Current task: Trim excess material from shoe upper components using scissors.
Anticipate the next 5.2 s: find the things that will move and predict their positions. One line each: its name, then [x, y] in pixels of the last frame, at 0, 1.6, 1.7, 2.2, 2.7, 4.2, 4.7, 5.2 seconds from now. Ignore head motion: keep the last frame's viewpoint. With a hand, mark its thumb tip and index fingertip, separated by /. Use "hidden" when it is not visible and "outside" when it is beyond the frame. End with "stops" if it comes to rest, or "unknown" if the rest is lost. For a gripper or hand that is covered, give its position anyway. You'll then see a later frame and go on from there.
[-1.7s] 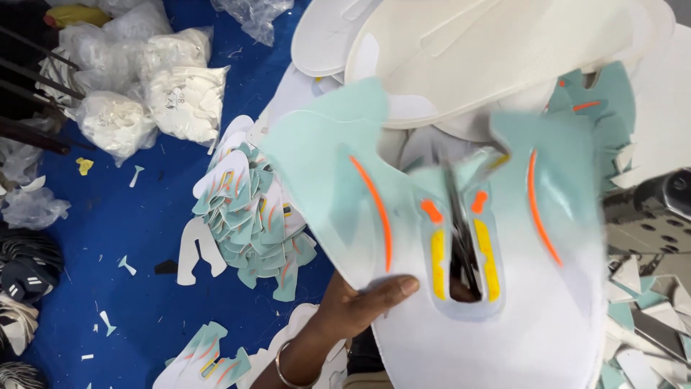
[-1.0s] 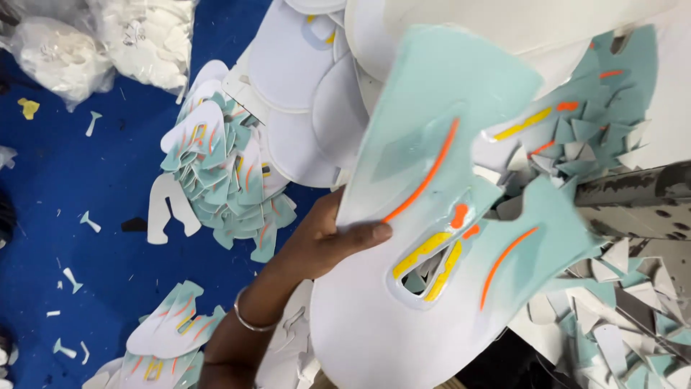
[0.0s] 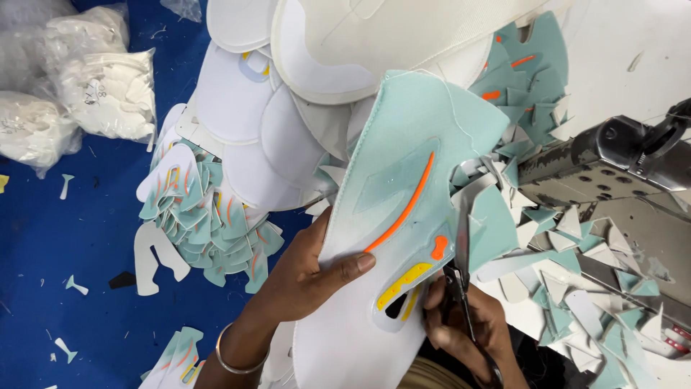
black-handled scissors: [458, 283] [502, 198] [488, 209] [474, 207] [467, 197] hidden hidden hidden
white and mint shoe upper: [405, 279] [173, 220] stops
white and mint shoe upper: hidden hidden outside outside outside [359, 155] [358, 176] [354, 176]
left hand: [371, 260]/[371, 207] [294, 241]/[302, 227] [266, 142]/[266, 133] outside outside [327, 201]/[330, 177] [359, 263]/[360, 247] [356, 263]/[358, 245]
right hand: [440, 328]/[429, 303] [463, 244]/[471, 240] [460, 246]/[470, 242] [453, 238]/[468, 233] [442, 230]/[458, 226] unknown

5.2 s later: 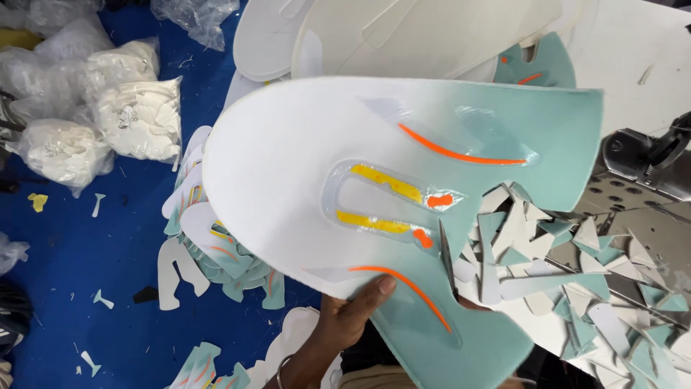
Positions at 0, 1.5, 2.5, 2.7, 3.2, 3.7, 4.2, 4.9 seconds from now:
black-handled scissors: hidden [455, 295] [471, 304] [465, 305] [495, 315] [490, 322] [485, 329] [464, 296]
white and mint shoe upper: [387, 203] [419, 217] [427, 231] [436, 238] [453, 232] [437, 201] [417, 199] [438, 235]
left hand: [387, 289]/[389, 271] [355, 260]/[337, 208] [365, 273]/[344, 212] [368, 275]/[355, 218] [366, 254]/[356, 189] [354, 232]/[345, 183] [350, 246]/[337, 201] [364, 277]/[354, 233]

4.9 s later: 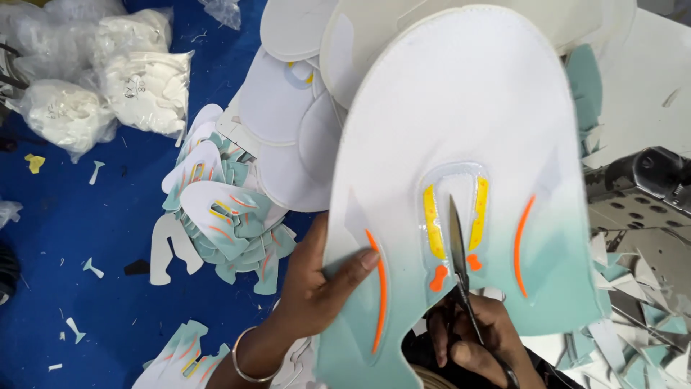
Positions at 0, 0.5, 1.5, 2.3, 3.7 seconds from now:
black-handled scissors: [462, 286] [457, 292] [460, 284] [463, 288] [471, 260]
white and mint shoe upper: [456, 216] [458, 222] [452, 219] [461, 224] [474, 245]
left hand: [370, 255]/[362, 211] [371, 253]/[365, 207] [377, 257]/[366, 205] [385, 258]/[371, 199] [416, 215]/[414, 168]
right hand: [458, 342]/[435, 304] [434, 347]/[443, 313] [435, 335]/[431, 306] [438, 331]/[425, 298] [465, 317]/[472, 273]

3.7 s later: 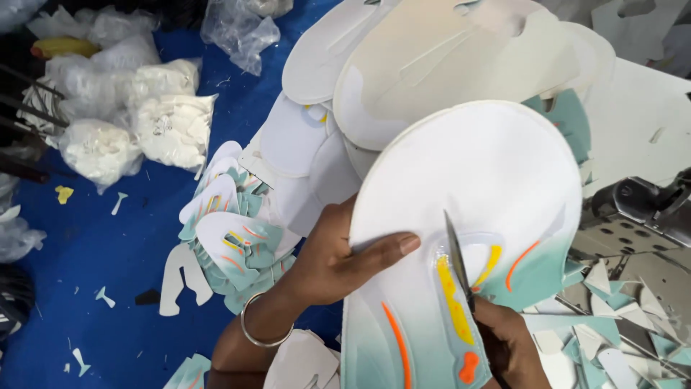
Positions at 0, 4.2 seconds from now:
white and mint shoe upper: [466, 276] [423, 239]
left hand: [415, 248]/[413, 206] [382, 289]/[379, 268]

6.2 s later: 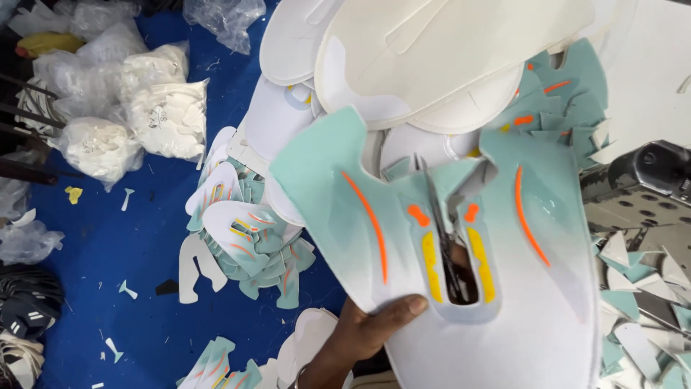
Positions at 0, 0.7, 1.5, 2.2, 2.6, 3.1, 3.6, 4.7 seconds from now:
black-handled scissors: [443, 232] [464, 255] [506, 298] [539, 270] [543, 273] [557, 260] [552, 260] [544, 263]
white and mint shoe upper: [456, 261] [472, 312] [472, 304] [108, 197] hidden hidden hidden hidden
left hand: [418, 307]/[419, 281] [422, 295]/[427, 226] [433, 286]/[435, 231] [163, 259]/[148, 252] [289, 109]/[302, 62] [316, 51]/outside [316, 53]/[341, 36] unknown

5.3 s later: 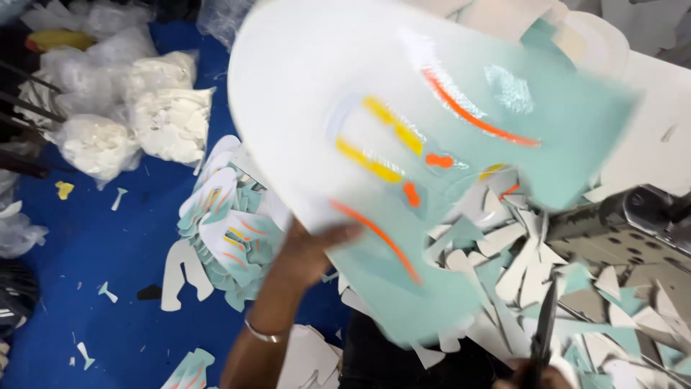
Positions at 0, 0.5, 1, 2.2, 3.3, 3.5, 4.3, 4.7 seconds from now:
black-handled scissors: hidden hidden [449, 279] [464, 320] [463, 326] [475, 326] [457, 313] [453, 321]
white and mint shoe upper: [387, 146] [394, 221] [393, 223] [449, 245] [459, 243] [469, 264] [444, 243] [450, 250]
left hand: [356, 230]/[357, 193] [392, 306]/[391, 289] [392, 307]/[391, 292] [377, 280]/[369, 244] [383, 271]/[384, 230] [386, 285]/[387, 243] [373, 277]/[371, 237] [371, 275]/[367, 233]

